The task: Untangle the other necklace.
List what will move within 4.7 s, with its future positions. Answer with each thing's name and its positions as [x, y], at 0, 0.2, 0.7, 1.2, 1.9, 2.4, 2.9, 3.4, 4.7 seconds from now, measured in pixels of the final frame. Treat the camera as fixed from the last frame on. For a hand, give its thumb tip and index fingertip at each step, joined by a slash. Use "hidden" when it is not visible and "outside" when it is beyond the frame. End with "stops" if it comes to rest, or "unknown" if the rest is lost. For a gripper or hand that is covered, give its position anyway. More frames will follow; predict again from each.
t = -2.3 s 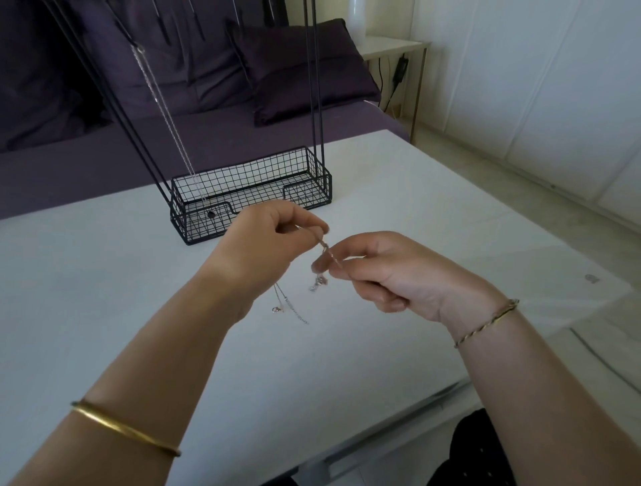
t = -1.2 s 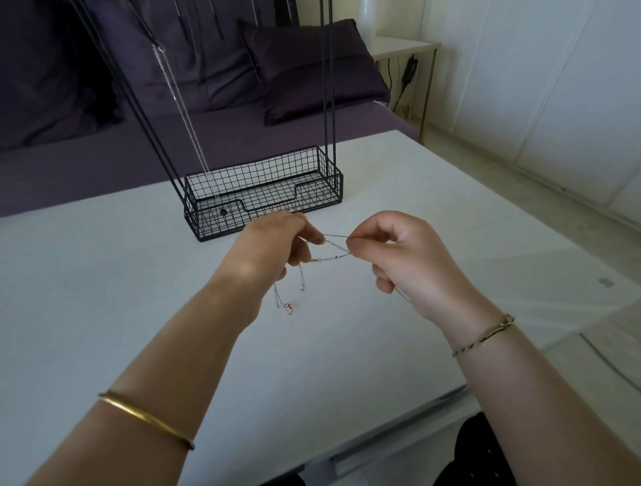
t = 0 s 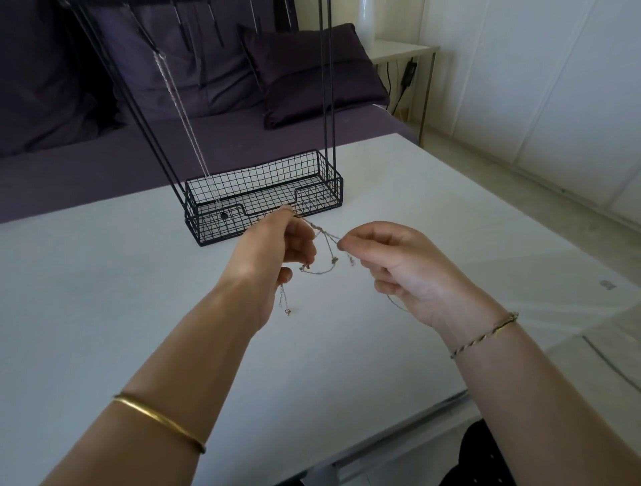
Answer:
rose-gold necklace with small charms: [319, 271] [316, 272] [318, 241] [315, 251] [297, 245] [298, 247] [308, 249] [322, 250] [316, 245]
silver necklace with round pendant: [391, 299] [337, 243] [387, 300] [443, 284] [326, 245] [375, 314] [381, 307] [371, 306] [383, 307]
left hand: [291, 225]/[312, 239] [297, 226]/[317, 236] [292, 199]/[310, 234] [299, 196]/[306, 235] [282, 202]/[296, 241] [281, 209]/[295, 247] [305, 195]/[314, 245] [297, 189]/[323, 248] [261, 187]/[315, 232]
right hand: [338, 245]/[342, 248] [339, 252]/[342, 256] [355, 256]/[347, 251] [341, 246]/[326, 239] [361, 228]/[344, 242] [325, 255]/[328, 256] [324, 250]/[325, 251] [341, 248]/[338, 258] [338, 255]/[339, 262]

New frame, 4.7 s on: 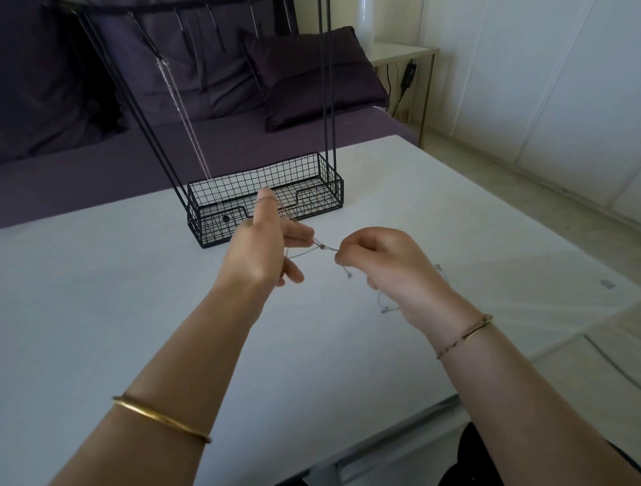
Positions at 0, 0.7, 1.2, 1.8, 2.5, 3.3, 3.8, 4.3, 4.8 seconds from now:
rose-gold necklace with small charms: [317, 246] [300, 234] [318, 247] [319, 246] [327, 260] [302, 268] [324, 267] [323, 246] [334, 245]
silver necklace with round pendant: [384, 308] [393, 307] [383, 295] [388, 304] [380, 303] [372, 322] [357, 336] [375, 322] [379, 309]
left hand: [262, 190]/[316, 234] [220, 211]/[280, 237] [240, 211]/[302, 248] [275, 170]/[321, 250] [262, 237]/[286, 220] [302, 240]/[316, 235] [314, 248]/[326, 244] [315, 251]/[331, 239] [326, 254]/[331, 252]
right hand: [339, 256]/[340, 263] [340, 241]/[345, 243] [363, 211]/[361, 241] [340, 232]/[339, 239] [345, 237]/[345, 247] [334, 252]/[335, 281] [342, 296]/[324, 302] [340, 244]/[338, 234] [344, 247]/[360, 232]

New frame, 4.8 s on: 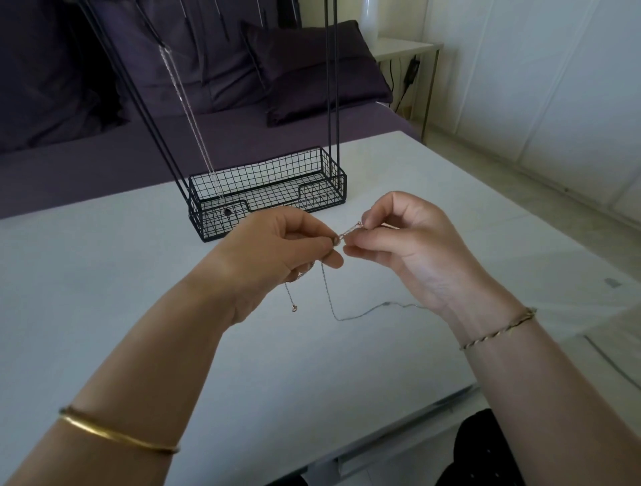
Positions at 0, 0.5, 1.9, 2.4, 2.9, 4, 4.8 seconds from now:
rose-gold necklace with small charms: [339, 238] [315, 262] [324, 256] [321, 258] [344, 260] [310, 260] [318, 270]
left hand: [330, 248]/[335, 246] [327, 245]/[330, 249] [314, 237]/[321, 239] [311, 230]/[315, 235] [319, 233]/[321, 239] [313, 245]/[319, 226] [294, 245]/[312, 250]
right hand: [349, 241]/[366, 226] [340, 236]/[345, 227] [339, 236]/[322, 237] [325, 238]/[325, 243] [335, 240]/[335, 247] [330, 241]/[316, 239] [343, 223]/[338, 232]

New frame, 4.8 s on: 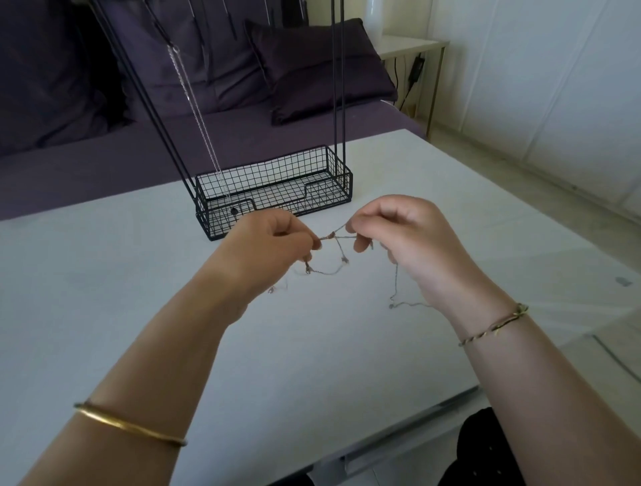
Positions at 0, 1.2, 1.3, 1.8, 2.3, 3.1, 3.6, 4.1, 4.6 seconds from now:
rose-gold necklace with small charms: [325, 269] [329, 242] [331, 256] [326, 247] [333, 258] [335, 263] [334, 270] [341, 263] [346, 265]
left hand: [301, 243]/[319, 248] [316, 257]/[338, 217] [317, 259]/[336, 215] [313, 254]/[323, 223] [318, 232]/[324, 252] [340, 247]/[342, 249] [333, 261]/[349, 256] [366, 276]/[351, 215] [337, 252]/[353, 229]
right hand: [350, 221]/[346, 230] [336, 245]/[333, 249] [332, 249]/[330, 249] [351, 242]/[350, 247] [349, 234]/[348, 240] [351, 213]/[349, 233] [353, 205]/[349, 225] [354, 210]/[355, 227] [362, 193]/[365, 225]

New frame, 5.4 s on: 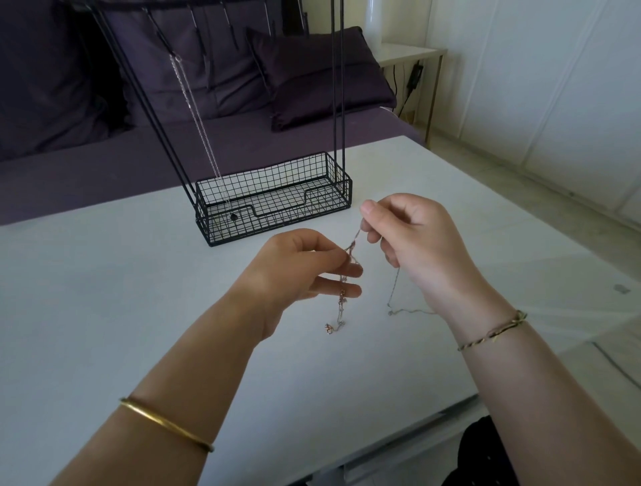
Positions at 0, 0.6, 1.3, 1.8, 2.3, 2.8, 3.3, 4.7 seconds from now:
rose-gold necklace with small charms: [343, 282] [334, 284] [322, 286] [301, 292] [302, 293] [304, 282] [308, 290] [291, 298]
left hand: [344, 255]/[348, 260] [315, 256]/[327, 258] [309, 262]/[319, 263] [309, 257]/[317, 257] [302, 250]/[313, 255] [288, 248]/[301, 250] [308, 231]/[310, 237] [283, 221]/[289, 225]
right hand: [361, 200]/[363, 229] [356, 199]/[357, 228] [361, 187]/[363, 220] [347, 202]/[350, 234] [345, 200]/[343, 231] [332, 239]/[355, 253] [345, 242]/[339, 251] [343, 237]/[341, 241]

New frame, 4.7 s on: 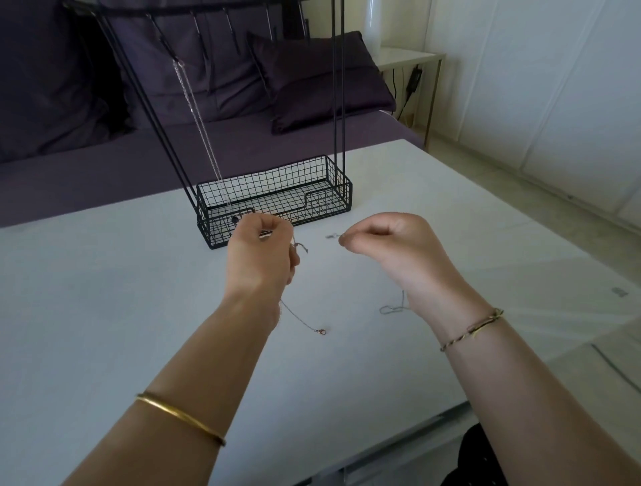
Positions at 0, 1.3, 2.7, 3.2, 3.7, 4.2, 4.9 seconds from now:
rose-gold necklace with small charms: [292, 301] [470, 298] [330, 328] stops
silver necklace with round pendant: [393, 308] [527, 311] [417, 312] [414, 311] [400, 309] [392, 310] [370, 307]
left hand: [285, 224]/[290, 227] [433, 261]/[440, 257] [375, 253]/[376, 261] [359, 250]/[362, 262] [354, 240]/[360, 252] [359, 242]/[365, 249] [355, 236]/[365, 212]
right hand: [343, 239]/[341, 243] [501, 246]/[508, 251] [386, 253]/[383, 256] [366, 254]/[362, 249] [362, 251]/[358, 258] [371, 256]/[373, 265] [381, 237]/[378, 242]

